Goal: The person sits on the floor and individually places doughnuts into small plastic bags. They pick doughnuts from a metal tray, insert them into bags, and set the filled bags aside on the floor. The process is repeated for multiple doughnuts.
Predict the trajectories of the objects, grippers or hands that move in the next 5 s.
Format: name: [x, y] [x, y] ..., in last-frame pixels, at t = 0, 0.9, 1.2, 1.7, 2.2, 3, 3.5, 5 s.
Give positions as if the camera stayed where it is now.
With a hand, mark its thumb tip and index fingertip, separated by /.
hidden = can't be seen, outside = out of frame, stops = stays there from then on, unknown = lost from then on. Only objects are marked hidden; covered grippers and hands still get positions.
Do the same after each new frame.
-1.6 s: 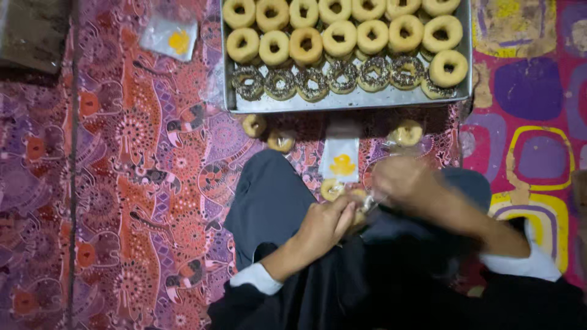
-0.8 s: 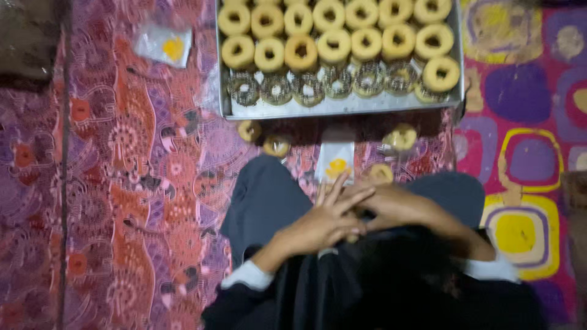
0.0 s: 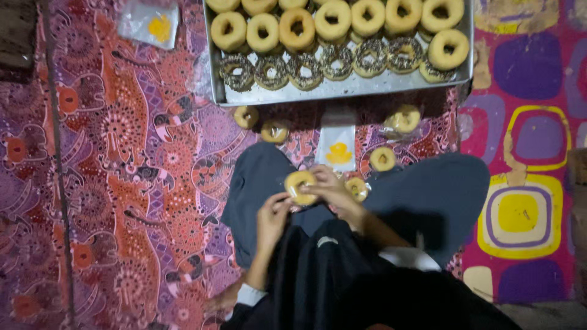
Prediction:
doughnut wrapped in clear plastic: [301, 187] [336, 185] [336, 185] [336, 185] hidden hidden hidden hidden
chocolate sprinkle doughnut: [449, 50] [449, 50] [449, 50] [405, 134] [351, 149] [333, 223] [302, 217] hidden
clear bag with yellow logo: [338, 148] [344, 153] [354, 143] [350, 124] [349, 137] [329, 229] [285, 225] hidden
clear bag with yellow logo: hidden hidden hidden hidden hidden [336, 157] [336, 157] [283, 150]
left hand: [289, 206]/[285, 196] [328, 156]/[314, 124] [316, 135]/[328, 133] [329, 107]/[348, 105] [343, 134]/[353, 121] [331, 209]/[337, 204] [283, 189]/[289, 189] [260, 139]/[277, 132]
right hand: [309, 191]/[311, 177] [329, 140]/[333, 139] [360, 183]/[357, 161] [425, 135]/[404, 118] [364, 159]/[369, 133] [382, 152]/[381, 127] [309, 192]/[300, 184] [309, 192]/[288, 172]

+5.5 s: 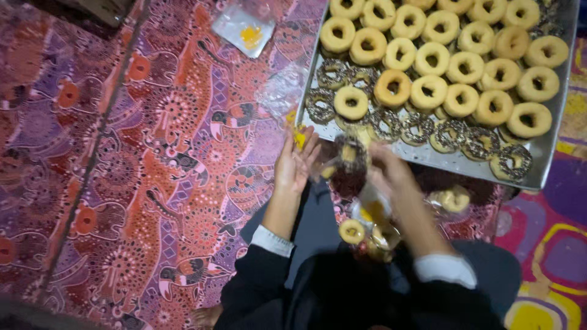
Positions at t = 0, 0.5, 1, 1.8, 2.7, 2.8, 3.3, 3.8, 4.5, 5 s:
chocolate sprinkle doughnut: [349, 154] [353, 166] [388, 255] [371, 258] hidden hidden hidden hidden hidden hidden
chocolate sprinkle doughnut: [350, 103] [350, 103] [350, 103] [350, 103] [350, 103] [350, 103] [350, 103] [364, 108] [377, 188] [403, 259]
clear bag with yellow logo: [303, 145] [349, 173] [377, 241] [360, 248] hidden hidden hidden hidden hidden hidden
clear bag with yellow logo: [371, 206] [371, 206] [371, 206] [371, 206] [371, 206] [370, 204] [373, 188] [298, 166] [389, 200] [413, 260]
left hand: [287, 134]/[304, 129] [359, 174]/[351, 160] [384, 216]/[389, 217] [357, 227]/[364, 222] [361, 207]/[362, 179] [360, 207]/[364, 176] [350, 182]/[337, 171] [276, 157]/[294, 148] [365, 189]/[367, 176] [380, 233]/[378, 234]
right hand: [369, 145]/[358, 136] [369, 188]/[385, 165] [396, 239]/[396, 215] [391, 231]/[374, 220] [375, 198]/[378, 188] [368, 190]/[367, 183] [364, 216]/[363, 198] [362, 127]/[365, 120] [378, 210]/[406, 188] [402, 230]/[407, 222]

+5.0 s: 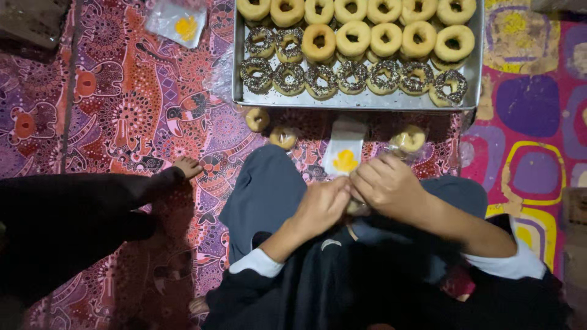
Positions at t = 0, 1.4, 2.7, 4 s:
clear bag with yellow logo: [344, 156] [344, 156] [344, 156] [246, 129]
left hand: [345, 187]/[346, 189] [334, 155]/[323, 151] [341, 132]/[336, 125] [233, 121]/[240, 116]
right hand: [364, 180]/[365, 170] [352, 148]/[362, 133] [360, 159]/[362, 155] [307, 71]/[326, 67]

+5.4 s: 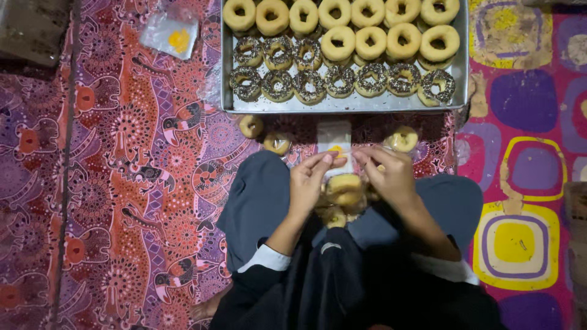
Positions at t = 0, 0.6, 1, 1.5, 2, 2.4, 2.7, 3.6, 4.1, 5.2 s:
darker golden sprinkle doughnut: [345, 192] [327, 187] [315, 184] [305, 200] [323, 193] [323, 193] [323, 193] hidden hidden hidden
chocolate sprinkle doughnut: [338, 43] [338, 43] [338, 43] [338, 43] [338, 43] [338, 43] [342, 41] [334, 142] [352, 205] [327, 218]
clear bag with yellow logo: [344, 185] [326, 182] [315, 180] [303, 201] [323, 193] [323, 193] [323, 193] hidden hidden hidden
clear bag with yellow logo: [335, 147] [335, 147] [335, 147] [335, 147] [339, 161] [314, 144] [287, 142] [335, 149] [353, 202] [327, 215]
left hand: [335, 165]/[339, 154] [365, 222]/[374, 216] [287, 163]/[297, 160] [276, 201]/[280, 201] [333, 165]/[322, 146] [300, 140]/[314, 141] [263, 126]/[279, 120] [334, 147]/[324, 137] [346, 194]/[346, 190] [309, 186]/[318, 187]
right hand: [361, 155]/[359, 149] [365, 231]/[356, 219] [326, 148]/[318, 150] [312, 197]/[316, 184] [320, 143]/[323, 140] [318, 170]/[313, 152] [358, 52]/[354, 45] [346, 162]/[358, 133] [361, 183]/[364, 171] [331, 189]/[325, 189]

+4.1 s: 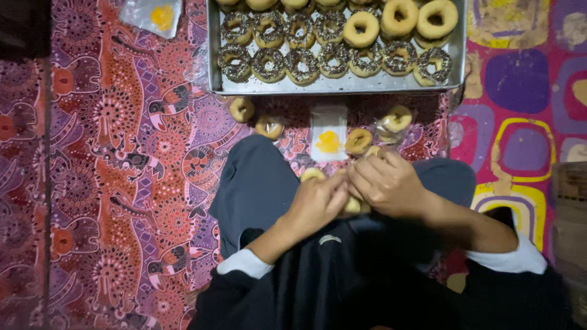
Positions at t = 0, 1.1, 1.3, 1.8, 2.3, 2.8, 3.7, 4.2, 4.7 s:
chocolate sprinkle doughnut: [350, 202] [324, 214] [274, 151] [322, 187] [322, 187] [322, 187] hidden hidden hidden
chocolate sprinkle doughnut: [361, 29] [361, 29] [361, 29] [361, 29] [361, 29] [375, 37] [347, 134] [364, 203] [348, 215]
clear bag with yellow logo: [351, 199] [324, 211] [277, 154] [322, 187] [322, 187] [322, 187] hidden hidden hidden
clear bag with yellow logo: [328, 138] [328, 138] [328, 138] [328, 138] [338, 152] [292, 133] [343, 137] [367, 199] [346, 212]
left hand: [344, 189]/[344, 185] [306, 180]/[315, 181] [263, 187]/[259, 188] [322, 170]/[313, 150] [332, 154]/[318, 125] [276, 128]/[297, 122] [336, 142]/[320, 127] [356, 195]/[365, 191] [327, 177]/[341, 181]
right hand: [360, 179]/[364, 166] [328, 184]/[323, 183] [306, 173]/[306, 169] [359, 170]/[364, 152] [322, 138]/[328, 143] [374, 59]/[387, 9] [358, 151]/[355, 145] [391, 162]/[389, 138] [346, 191]/[337, 184]

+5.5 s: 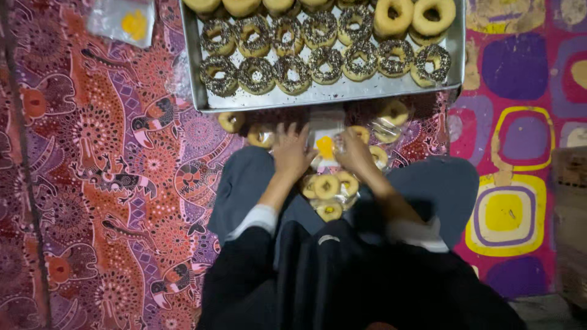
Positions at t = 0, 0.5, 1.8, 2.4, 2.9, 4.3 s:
chocolate sprinkle doughnut: [393, 15] [393, 15] [347, 161] [320, 141] [351, 218] hidden
clear bag with yellow logo: [326, 143] [331, 146] [343, 136] [322, 152] [350, 222] hidden
left hand: [316, 155]/[304, 128] [323, 156]/[309, 125] [342, 142]/[327, 109] [325, 152]/[328, 138] [334, 194]/[341, 193] [329, 165]/[328, 155]
right hand: [332, 158]/[335, 143] [313, 136]/[320, 139] [364, 161]/[358, 139] [340, 168]/[366, 140] [350, 195]/[347, 184] [339, 161]/[341, 148]

